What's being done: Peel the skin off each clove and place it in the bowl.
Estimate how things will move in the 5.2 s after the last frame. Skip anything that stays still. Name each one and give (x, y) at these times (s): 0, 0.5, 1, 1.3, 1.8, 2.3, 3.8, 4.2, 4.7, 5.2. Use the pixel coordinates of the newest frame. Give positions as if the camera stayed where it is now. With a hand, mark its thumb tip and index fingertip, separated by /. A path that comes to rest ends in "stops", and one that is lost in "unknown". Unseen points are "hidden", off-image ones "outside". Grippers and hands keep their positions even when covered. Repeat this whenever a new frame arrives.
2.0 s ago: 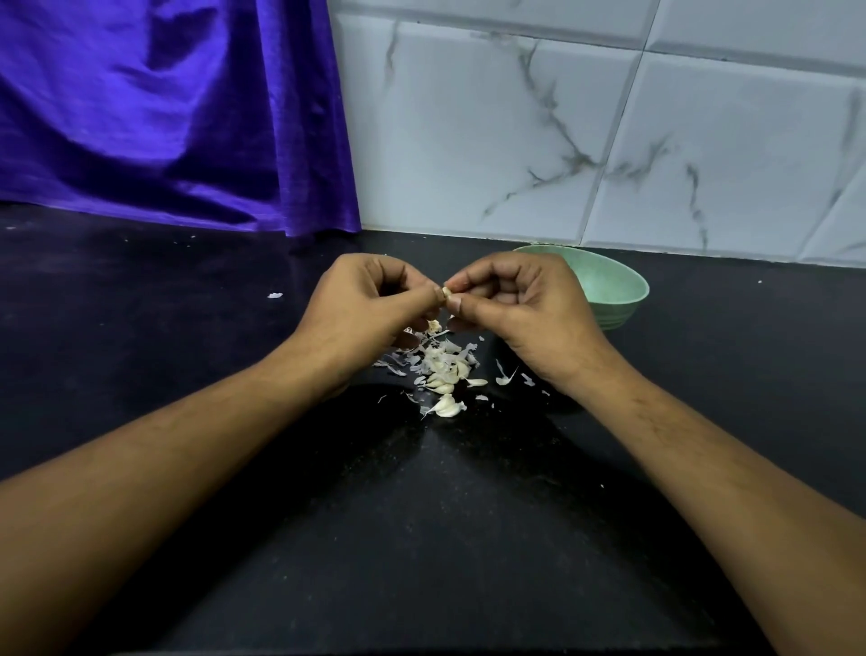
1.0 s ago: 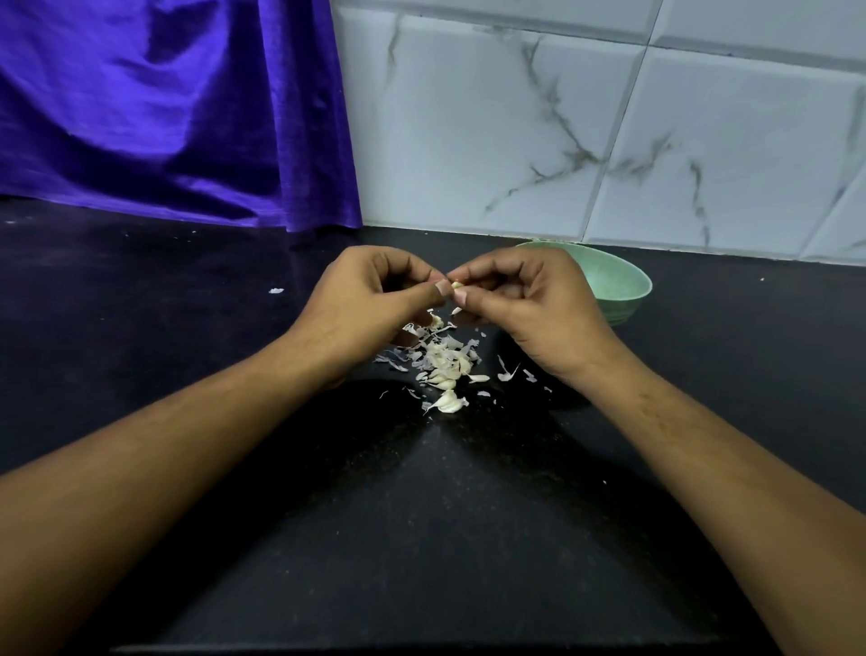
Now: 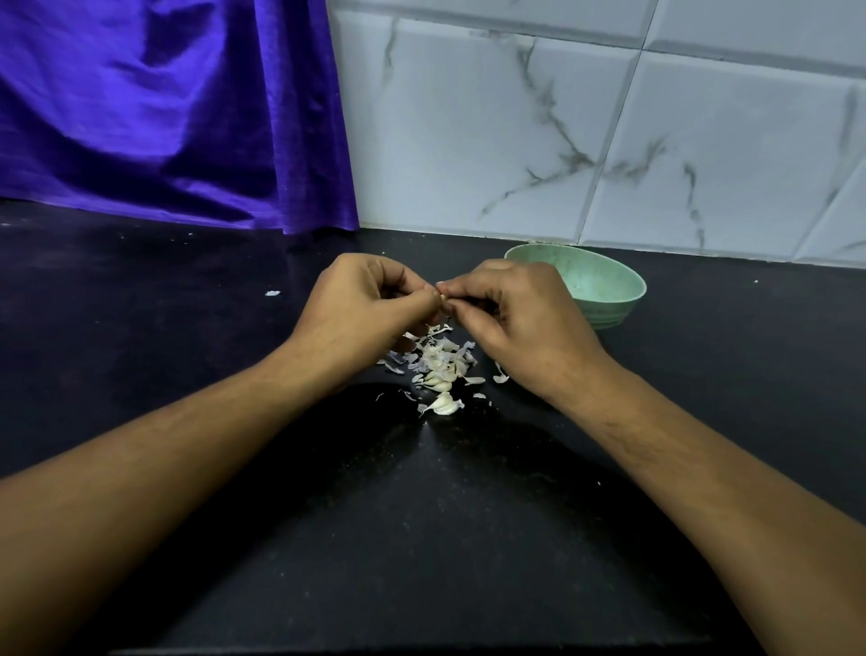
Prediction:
small garlic clove: (442, 298) (444, 293) (457, 255) (464, 270) (451, 287) (449, 291) (447, 299) (444, 302) (437, 305) (461, 265)
left hand: (440, 299)/(440, 309) (433, 291)/(432, 305) (421, 287)/(421, 302) (431, 274)/(421, 303) (446, 284)/(438, 294) (440, 292)/(439, 304) (439, 296)/(442, 311) (436, 303)/(434, 316) (426, 309)/(430, 321) (432, 294)/(439, 317)
right hand: (448, 301)/(437, 288) (446, 304)/(434, 279) (461, 264)/(447, 244) (461, 282)/(449, 260) (452, 295)/(444, 283) (449, 301)/(444, 287) (450, 308)/(446, 298) (448, 308)/(439, 299) (441, 312)/(434, 304) (463, 275)/(453, 254)

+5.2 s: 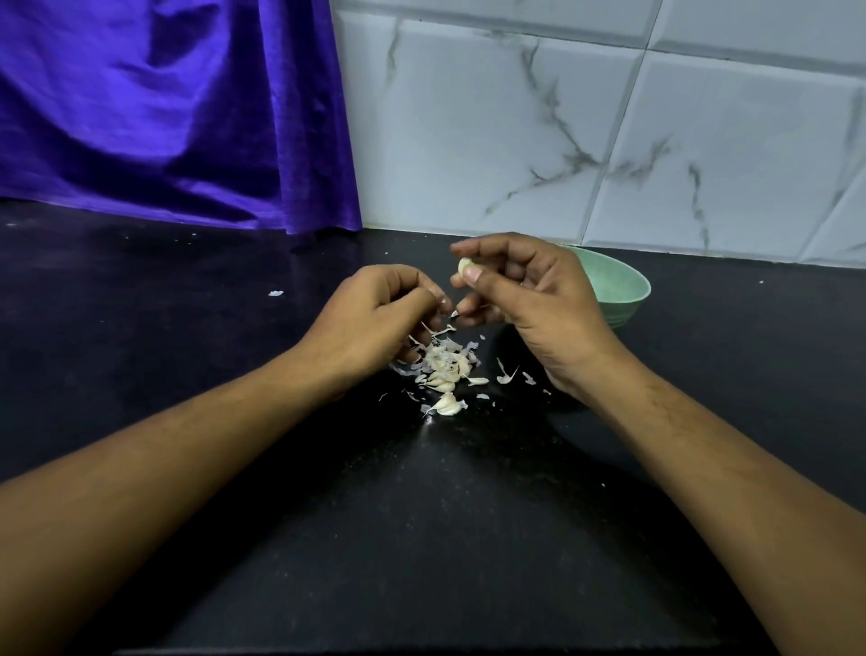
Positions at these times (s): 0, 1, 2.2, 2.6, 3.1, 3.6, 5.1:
small garlic clove: (464, 265) (449, 285) hidden hidden hidden hidden hidden
plump white garlic clove: (448, 406) (448, 406) (448, 406) (447, 376) (451, 308) (445, 315) (453, 302)
left hand: (435, 294)/(442, 317) (438, 286)/(432, 308) (417, 272)/(430, 273) (439, 296)/(440, 304) (449, 308)/(445, 305) (440, 311)/(440, 313) (466, 320)/(447, 329)
right hand: (466, 275)/(457, 254) (451, 297)/(444, 291) (454, 410)/(439, 376) (446, 386)/(450, 381) (453, 318)/(452, 313) (451, 320)/(451, 315) (450, 312)/(449, 299)

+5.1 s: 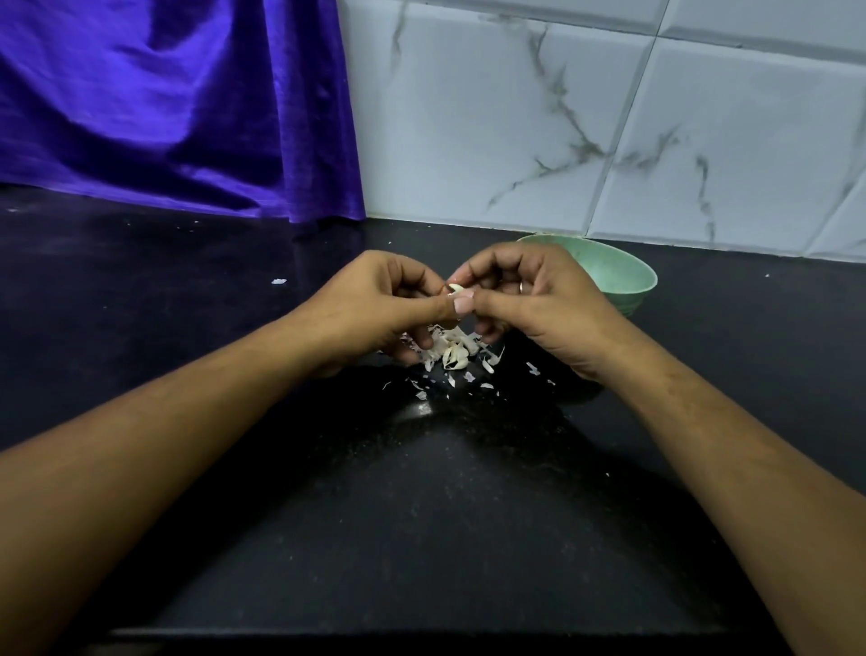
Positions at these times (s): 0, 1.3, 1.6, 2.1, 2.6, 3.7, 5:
plump white garlic clove: (459, 291) (455, 300) (458, 291) (458, 284) (455, 278) (455, 267) (459, 273)
left hand: (472, 309)/(452, 318) (447, 296)/(447, 301) (449, 298)/(444, 304) (451, 293)/(448, 294) (458, 283)/(451, 286) (455, 275)/(453, 277) (458, 273)/(463, 281)
right hand: (455, 301)/(455, 288) (461, 303)/(460, 294) (466, 298)/(469, 288) (458, 294)/(466, 284) (463, 285)/(457, 270) (462, 284)/(461, 282) (459, 281)/(464, 283)

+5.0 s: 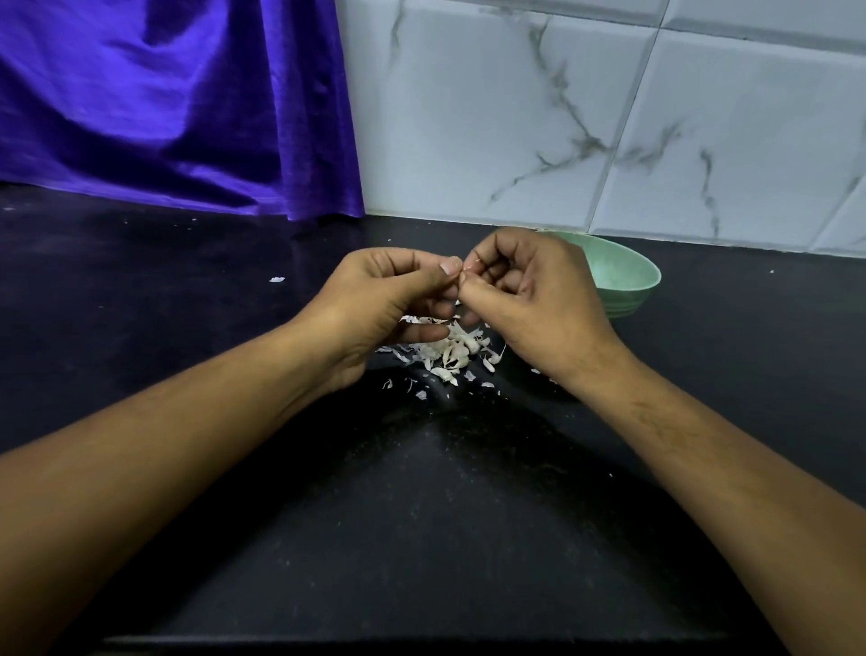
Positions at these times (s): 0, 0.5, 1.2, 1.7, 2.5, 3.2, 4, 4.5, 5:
plump white garlic clove: (459, 271) (425, 243) (446, 254) (451, 273) (457, 264) (455, 258) (454, 261) (456, 266) (450, 279)
left hand: (457, 270)/(463, 279) (427, 247)/(430, 246) (450, 261)/(447, 257) (458, 277)/(444, 272) (462, 265)/(452, 271) (447, 259)/(443, 258) (450, 255)/(449, 270) (449, 273)/(448, 280) (438, 286)/(434, 299)
right hand: (459, 279)/(464, 281) (462, 278)/(463, 283) (447, 294)/(458, 273) (453, 291)/(451, 277) (456, 281)/(459, 271) (459, 267)/(455, 265) (459, 274)/(458, 262) (466, 275)/(458, 262) (454, 287)/(449, 278)

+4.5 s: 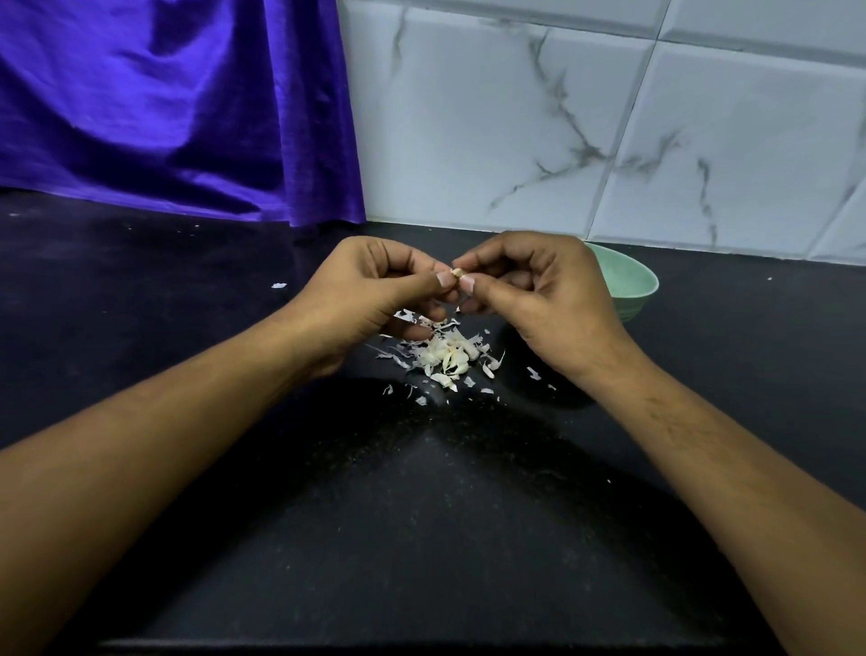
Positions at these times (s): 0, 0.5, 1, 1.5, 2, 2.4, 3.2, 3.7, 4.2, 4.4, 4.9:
plump white garlic clove: (456, 273) (450, 286) (457, 265) (450, 282) (447, 302) (469, 260) (457, 278) (452, 280) (448, 284) (452, 279) (474, 278)
left hand: (449, 280)/(448, 287) (438, 293)/(434, 306) (422, 282)/(431, 300) (447, 278)/(439, 289) (435, 299)/(434, 309) (413, 284)/(421, 307) (449, 275)/(440, 284) (443, 282)/(439, 291) (443, 290)/(445, 300) (439, 286)/(441, 294) (441, 275)/(437, 296)
right hand: (466, 282)/(458, 270) (454, 294)/(449, 285) (460, 278)/(454, 267) (459, 291)/(444, 280) (457, 314)/(440, 304) (469, 268)/(466, 260) (458, 293)/(451, 273) (458, 290)/(453, 279) (451, 295)/(449, 285) (450, 287)/(451, 276) (483, 283)/(465, 281)

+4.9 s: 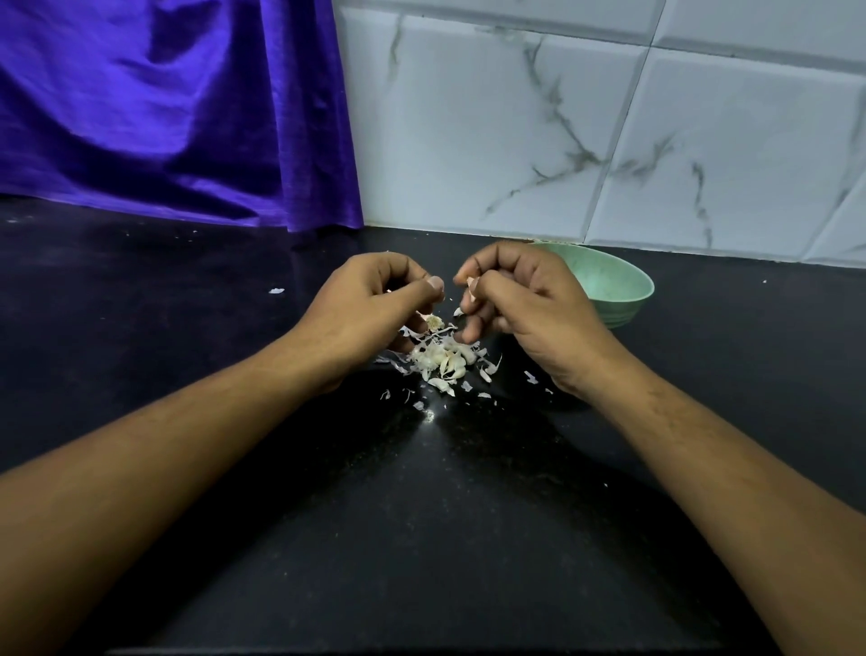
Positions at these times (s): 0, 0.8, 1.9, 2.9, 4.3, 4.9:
left hand: (438, 280)/(434, 301) (441, 286)/(436, 295) (442, 285)/(435, 294) (440, 282)/(433, 294) (434, 316)/(447, 327) (446, 351)/(437, 347)
right hand: (480, 288)/(462, 286) (467, 275)/(453, 281) (460, 294)/(463, 283) (549, 252)/(536, 241) (476, 350)/(464, 352) (449, 358)/(454, 354)

